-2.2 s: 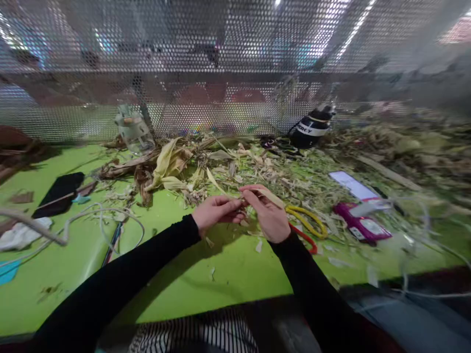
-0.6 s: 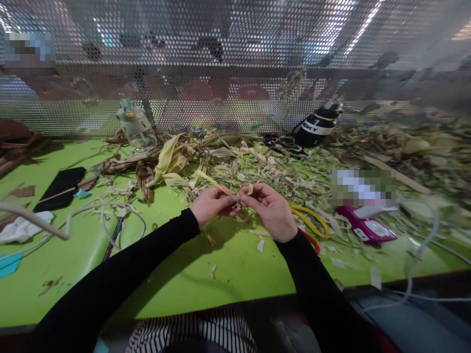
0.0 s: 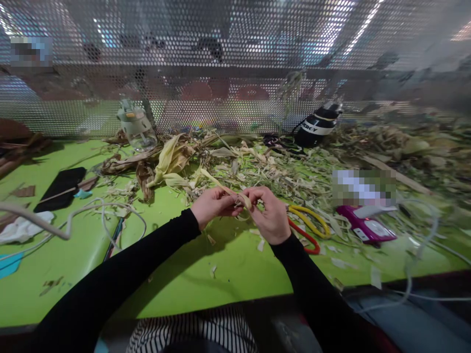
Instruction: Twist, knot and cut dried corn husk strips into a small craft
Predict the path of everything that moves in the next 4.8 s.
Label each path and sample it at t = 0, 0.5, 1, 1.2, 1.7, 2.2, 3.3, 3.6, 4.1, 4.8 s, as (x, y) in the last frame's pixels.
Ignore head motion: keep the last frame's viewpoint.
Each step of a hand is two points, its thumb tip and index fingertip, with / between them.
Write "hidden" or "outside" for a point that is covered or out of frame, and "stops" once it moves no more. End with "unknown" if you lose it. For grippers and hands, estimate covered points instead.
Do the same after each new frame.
knotted pale corn husk strips: (238, 198) (239, 198) (239, 199) (239, 199) (241, 199) (239, 199) (231, 186) (226, 183) (228, 181) (238, 193)
left hand: (244, 195)/(241, 200) (243, 212)/(240, 201) (242, 209)/(240, 205) (241, 209)/(242, 206) (243, 208)/(244, 201) (245, 205)/(239, 199) (236, 188)/(234, 182) (229, 178)/(228, 171) (229, 179)/(228, 172) (244, 193)/(238, 196)
right hand: (244, 200)/(249, 205) (244, 201)/(251, 205) (242, 200)/(245, 198) (242, 200)/(245, 198) (243, 199)/(247, 195) (239, 201)/(246, 199) (232, 200)/(232, 208) (224, 216)/(232, 227) (224, 206)/(226, 218) (243, 193)/(241, 193)

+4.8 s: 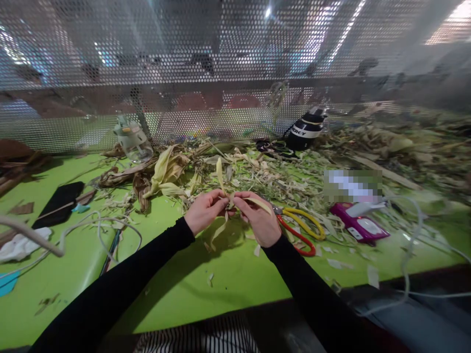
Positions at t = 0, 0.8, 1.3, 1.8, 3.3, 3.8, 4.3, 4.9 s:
left hand: (235, 198)/(230, 202) (239, 214)/(233, 203) (234, 208)/(230, 204) (229, 199)/(225, 197) (235, 208)/(228, 204) (227, 195)/(221, 196) (230, 200)/(226, 198) (225, 205)/(228, 200)
right hand: (234, 198)/(233, 198) (233, 199)/(231, 203) (237, 195)/(237, 200) (226, 207)/(228, 207) (231, 201)/(236, 201) (216, 215)/(220, 223) (217, 213)/(218, 225) (230, 199)/(231, 199)

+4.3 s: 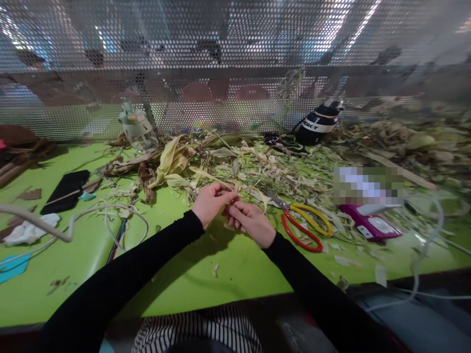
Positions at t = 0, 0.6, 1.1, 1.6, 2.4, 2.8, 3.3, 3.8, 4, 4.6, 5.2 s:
knotted pale corn husk strips: (232, 195) (234, 194) (233, 197) (235, 198) (236, 199) (236, 200) (236, 200) (239, 201) (236, 203) (239, 206) (239, 206)
left hand: (238, 193)/(233, 191) (232, 198)/(235, 193) (233, 202)/(235, 198) (240, 208)/(240, 213) (244, 207)/(236, 202) (236, 204)/(235, 202) (239, 206)/(234, 209) (233, 204)/(240, 208) (236, 212)/(243, 214) (239, 218)/(244, 223) (244, 220)/(246, 225)
right hand: (224, 206)/(225, 218) (238, 193)/(239, 193) (238, 194)/(237, 195) (235, 199)/(236, 198) (238, 196)/(241, 206) (237, 205)/(242, 211) (240, 195)/(242, 202) (248, 189)/(253, 187) (237, 199)/(237, 199) stops

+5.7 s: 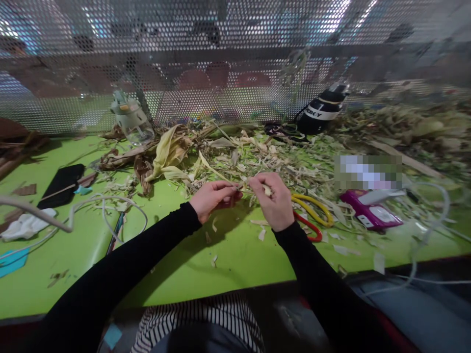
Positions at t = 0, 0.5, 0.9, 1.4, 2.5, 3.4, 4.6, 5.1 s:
knotted pale corn husk strips: (242, 188) (236, 188) (230, 185) (236, 189) (238, 192) (230, 192) (236, 189) (233, 187)
left hand: (240, 189)/(241, 188) (238, 186)/(236, 186) (229, 179)/(233, 176) (232, 194)/(233, 192) (241, 200)/(236, 201) (245, 199)/(236, 203) (243, 201)/(234, 202) (244, 197)/(242, 199)
right hand: (250, 179)/(251, 185) (236, 190)/(239, 193) (226, 193)/(229, 202) (242, 187)/(241, 193) (239, 186)/(241, 188) (234, 198)/(230, 197) (239, 192)/(234, 190) (239, 193)/(232, 192)

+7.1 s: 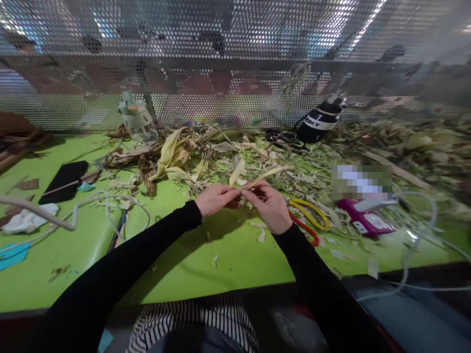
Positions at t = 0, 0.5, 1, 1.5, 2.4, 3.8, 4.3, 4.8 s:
knotted pale corn husk strips: (242, 186) (239, 196) (238, 199) (240, 194) (244, 195) (244, 187) (234, 182) (234, 185)
left hand: (244, 191)/(243, 201) (237, 197)/(239, 201) (229, 188)/(237, 198) (239, 197)/(242, 199) (239, 203)/(245, 194) (242, 187)/(242, 187) (237, 182)/(244, 179) (243, 195)/(238, 193)
right hand: (243, 191)/(244, 190) (247, 194)/(242, 194) (246, 196)/(247, 201) (246, 198)/(249, 204) (243, 195)/(243, 195) (253, 188)/(253, 189) (229, 206)/(229, 210) (254, 183)/(243, 186)

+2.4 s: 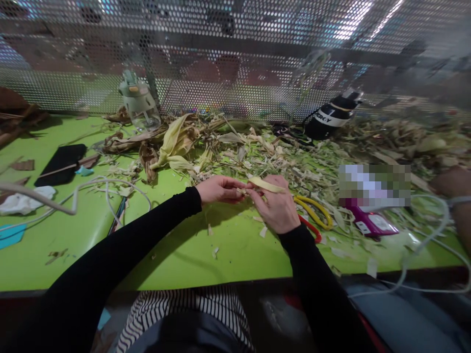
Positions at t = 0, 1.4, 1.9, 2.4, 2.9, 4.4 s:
knotted pale corn husk strips: (249, 189) (250, 180) (241, 174) (240, 178) (251, 194) (256, 195)
left hand: (243, 196)/(250, 188) (248, 180)/(248, 180) (243, 174)/(251, 172) (249, 189)/(244, 186) (249, 201)/(248, 198) (263, 200)/(257, 209)
right hand: (249, 188)/(249, 189) (261, 181)/(260, 183) (233, 199)/(233, 204) (262, 177)/(250, 179) (255, 182)/(253, 182) (259, 178)/(253, 179)

